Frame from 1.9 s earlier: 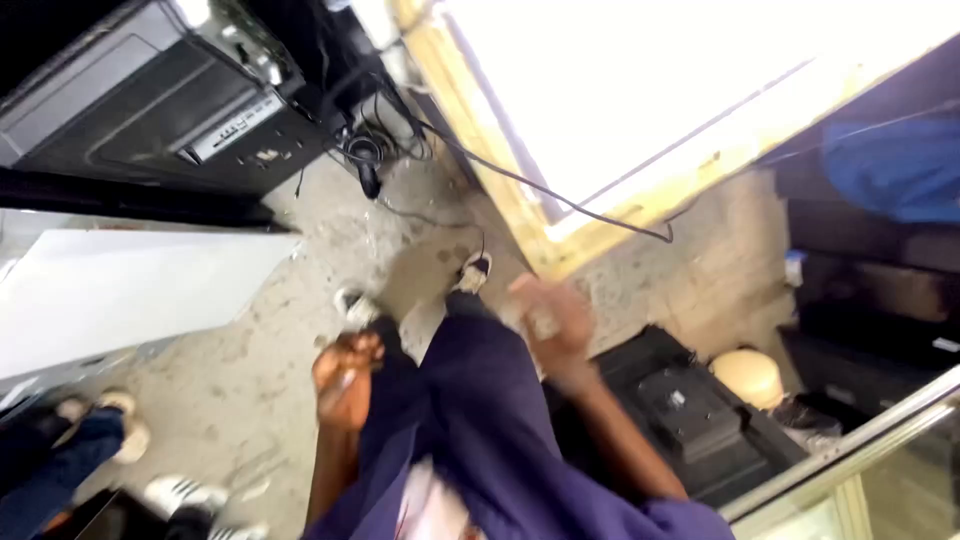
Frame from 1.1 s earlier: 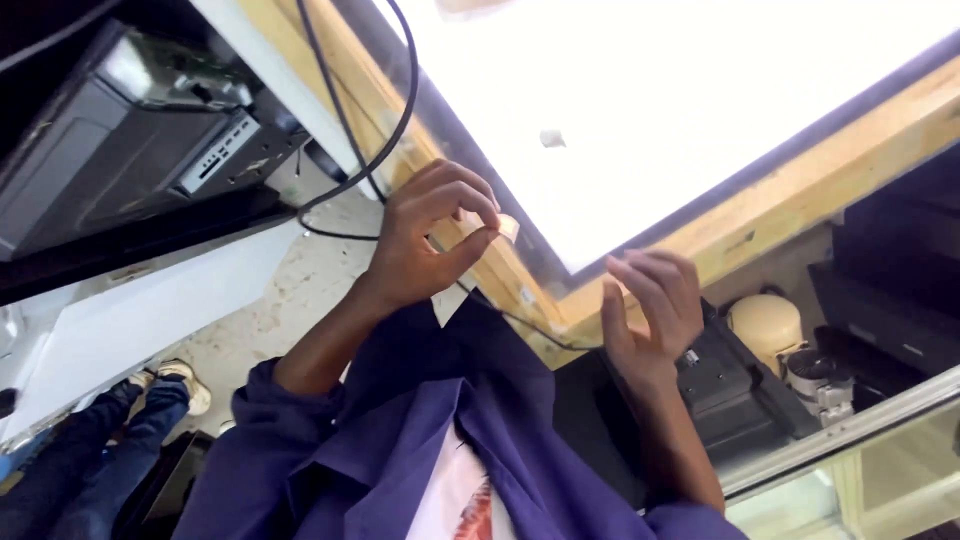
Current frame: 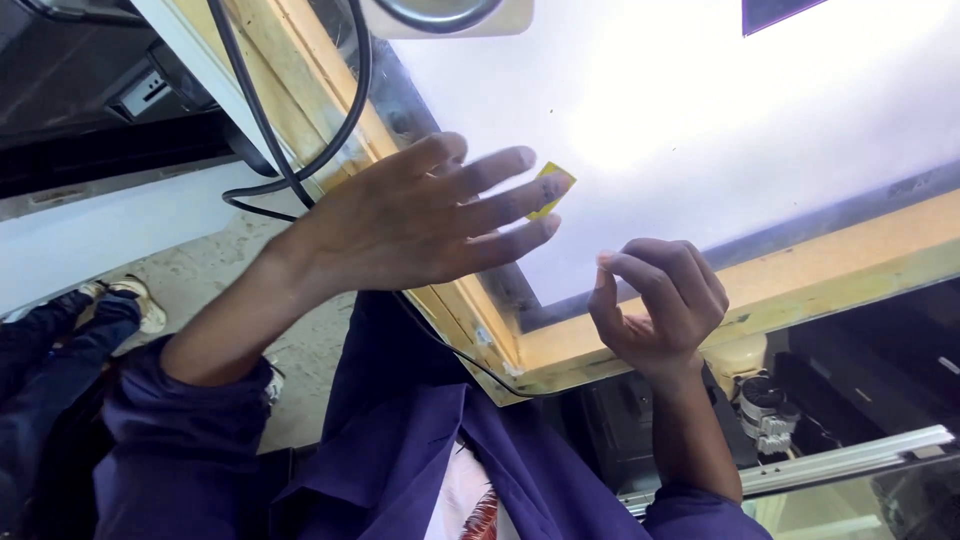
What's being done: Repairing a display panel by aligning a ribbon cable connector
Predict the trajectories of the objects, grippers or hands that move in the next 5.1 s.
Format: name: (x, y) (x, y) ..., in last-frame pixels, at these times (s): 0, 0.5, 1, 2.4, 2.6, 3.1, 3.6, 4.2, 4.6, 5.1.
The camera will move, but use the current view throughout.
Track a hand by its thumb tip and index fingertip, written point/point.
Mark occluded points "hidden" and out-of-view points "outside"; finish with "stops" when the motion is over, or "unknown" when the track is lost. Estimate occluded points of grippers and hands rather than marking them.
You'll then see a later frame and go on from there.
yellow flexible ribbon connector: (550, 187) (545, 186) (538, 187) (546, 187) (537, 189) (550, 192) (468, 291) (277, 255) (527, 214) (530, 192)
small white cotton wad: (605, 258) (589, 258) (515, 215) (562, 221) (585, 234) (613, 254) (589, 205) (409, 320) (615, 295) (570, 257)
left hand: (487, 197)/(543, 215) (478, 208)/(508, 218) (472, 205)/(507, 211) (475, 181)/(510, 212) (506, 209)/(526, 219) (531, 200)/(543, 214) (455, 270)/(465, 276) (244, 241)/(254, 239) (558, 182)/(549, 195) (474, 199)/(501, 209)
right hand: (614, 258)/(606, 263) (604, 259)/(592, 259) (534, 213)/(542, 216) (576, 217)/(582, 234) (589, 219)/(599, 249) (603, 230)/(607, 260) (586, 180)/(597, 207) (423, 299)/(444, 317) (623, 293)/(628, 301) (575, 253)/(583, 261)

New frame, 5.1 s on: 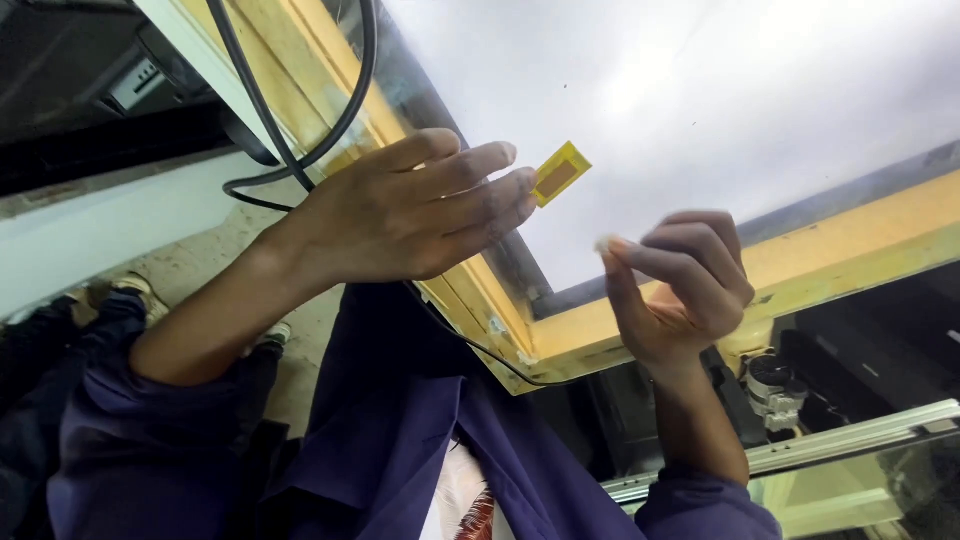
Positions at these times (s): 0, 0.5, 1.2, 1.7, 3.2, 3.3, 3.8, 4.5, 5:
yellow flexible ribbon connector: (558, 175) (540, 166) (541, 166) (549, 166) (547, 167) (548, 167) (553, 168) (569, 171) (557, 166)
small white cotton wad: (606, 245) (534, 207) (540, 209) (548, 211) (546, 210) (536, 201) (563, 206) (560, 204) (555, 205)
left hand: (499, 185)/(529, 195) (487, 199)/(505, 174) (490, 199)/(516, 169) (486, 174)/(520, 167) (498, 199)/(521, 170) (497, 192)/(520, 171) (499, 192)/(522, 173) (500, 199)/(534, 185) (491, 180)/(530, 168)
right hand: (606, 239)/(614, 247) (541, 205)/(541, 222) (546, 207)/(541, 220) (554, 208)/(551, 231) (561, 209)/(551, 222) (540, 200)/(539, 217) (576, 203)/(566, 224) (566, 201)/(569, 224) (563, 201)/(560, 222)

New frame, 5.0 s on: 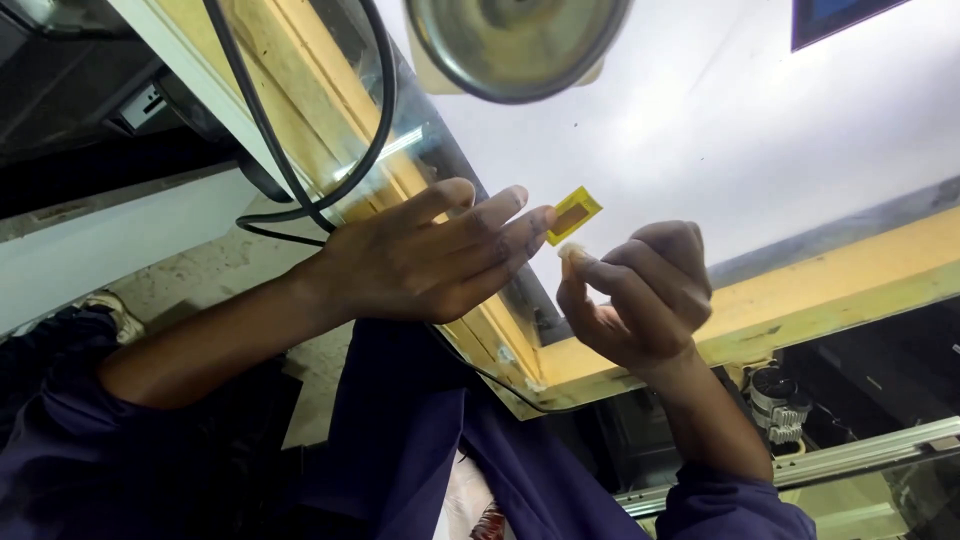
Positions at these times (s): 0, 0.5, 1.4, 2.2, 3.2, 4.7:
small white cotton wad: (569, 252) (570, 246) (583, 241) (583, 234) (601, 218) (579, 251)
left hand: (506, 227)/(545, 217) (514, 235)/(544, 215) (519, 233)/(547, 218) (503, 222)/(582, 202) (507, 214)/(574, 196) (501, 214)/(582, 199)
right hand: (577, 249)/(574, 269) (578, 238)/(576, 267) (592, 243)/(588, 260) (591, 232)/(591, 255) (611, 216)/(609, 242) (587, 242)/(594, 277)

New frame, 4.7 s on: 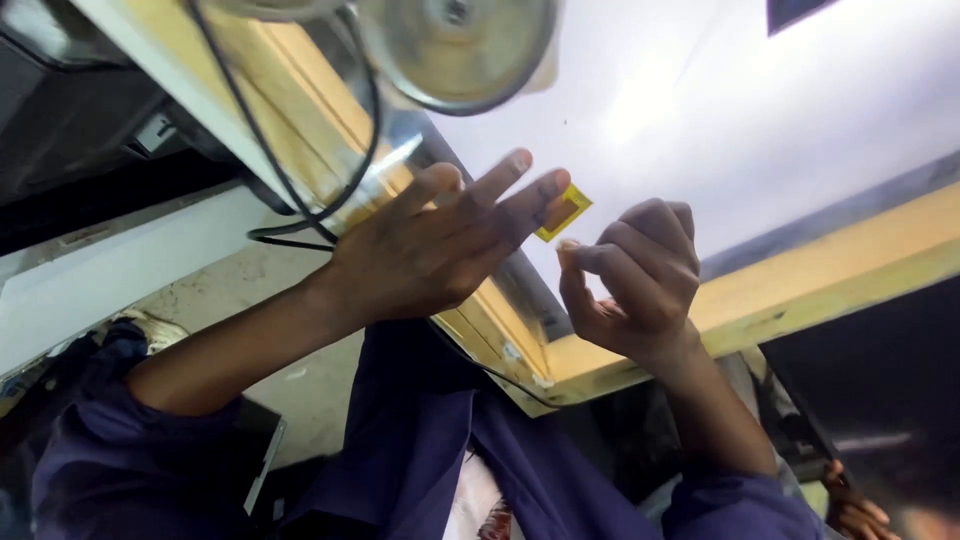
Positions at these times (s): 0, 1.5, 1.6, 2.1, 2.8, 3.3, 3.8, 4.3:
yellow flexible ribbon connector: (562, 212) (541, 222) (543, 220) (555, 218) (563, 208) (562, 204) (559, 199) (572, 210)
small white cotton wad: (566, 246) outside outside (611, 251) (559, 246) (556, 242) (561, 238) (574, 243)
left hand: (489, 215)/(566, 195) (479, 244)/(531, 199) (476, 244)/(531, 200) (476, 238)/(550, 204) (481, 208)/(558, 189) (498, 218)/(552, 210) (496, 216)/(534, 210) (508, 243)/(546, 226)
right hand: (572, 236)/(582, 270) outside outside (613, 241)/(609, 260) (568, 238)/(568, 266) (558, 238)/(561, 261) (566, 233)/(569, 256) (568, 247)/(572, 256)

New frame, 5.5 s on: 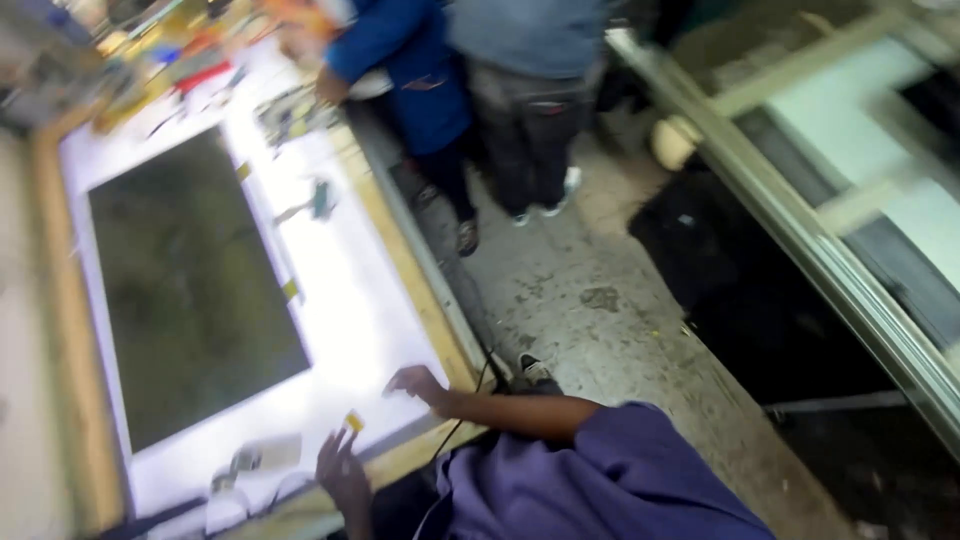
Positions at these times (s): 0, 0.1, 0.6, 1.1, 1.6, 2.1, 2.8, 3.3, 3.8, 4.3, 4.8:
yellow flexible ribbon connector: (354, 423) (354, 423) (354, 423) (354, 423) (354, 423) (354, 423) (354, 423) (354, 423) (354, 423) (354, 423) (330, 405)
small white cotton wad: hidden hidden (373, 353) (372, 387) (348, 450) (352, 451) (355, 423) (357, 423) (356, 422) (320, 402) (310, 428)
left hand: (346, 456)/(353, 430) (334, 461)/(340, 448) (290, 462)/(291, 446) (374, 393)/(358, 394) (356, 441)/(343, 443) (345, 450)/(339, 452) (343, 428)/(337, 429) (349, 424)/(339, 427) (351, 425)/(340, 426) (312, 443)/(311, 428) (310, 446)/(299, 433)
right hand: (405, 391)/(386, 389) (405, 385)/(397, 385) (378, 344)/(383, 346) (371, 378)/(379, 381) (338, 452)/(346, 446) (358, 440)/(352, 450) (365, 420)/(363, 423) (368, 418)/(363, 424) (361, 420)/(367, 419) (319, 402)/(324, 402) (307, 427)/(315, 427)

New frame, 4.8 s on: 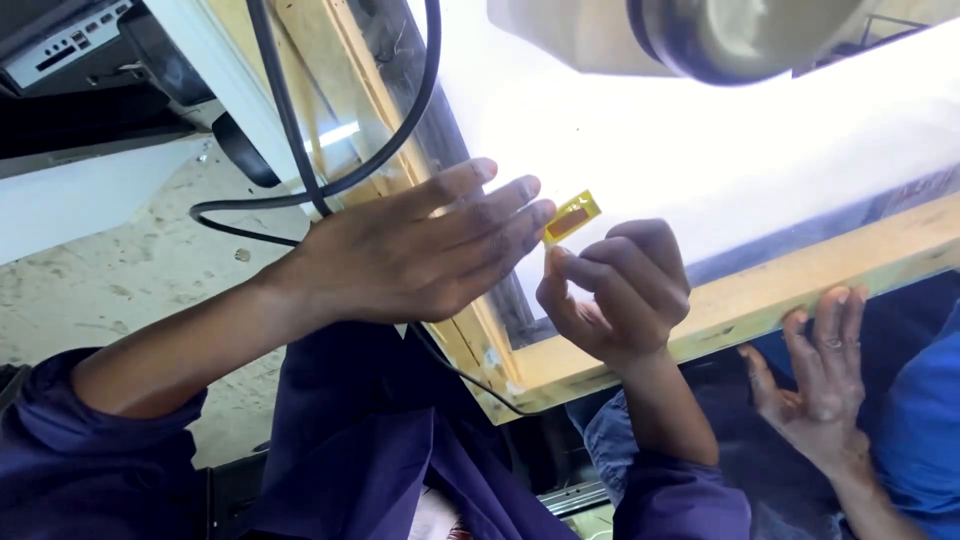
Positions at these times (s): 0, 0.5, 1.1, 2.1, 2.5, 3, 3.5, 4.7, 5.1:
yellow flexible ribbon connector: (570, 218) (572, 211) (577, 211) (589, 205) (591, 207) (588, 204) (589, 204) stops
small white cotton wad: (554, 252) (561, 253) (564, 250) (585, 239) (572, 250) (566, 247) (565, 249) (585, 233) (590, 232)
left hand: (499, 230)/(542, 212) (512, 231)/(550, 204) (514, 237)/(556, 203) (528, 247)/(565, 206) (529, 245)/(567, 210) (527, 243)/(563, 209) (527, 241)/(565, 208) (535, 245)/(566, 211) (536, 241)/(569, 209)
right hand: (561, 248)/(556, 270) (565, 249)/(570, 277) (570, 251)/(570, 269) (594, 236)/(594, 267) (582, 250)/(579, 257) (582, 248)/(571, 242) (584, 247)/(573, 244) (599, 233)/(592, 230) (605, 229)/(599, 228)

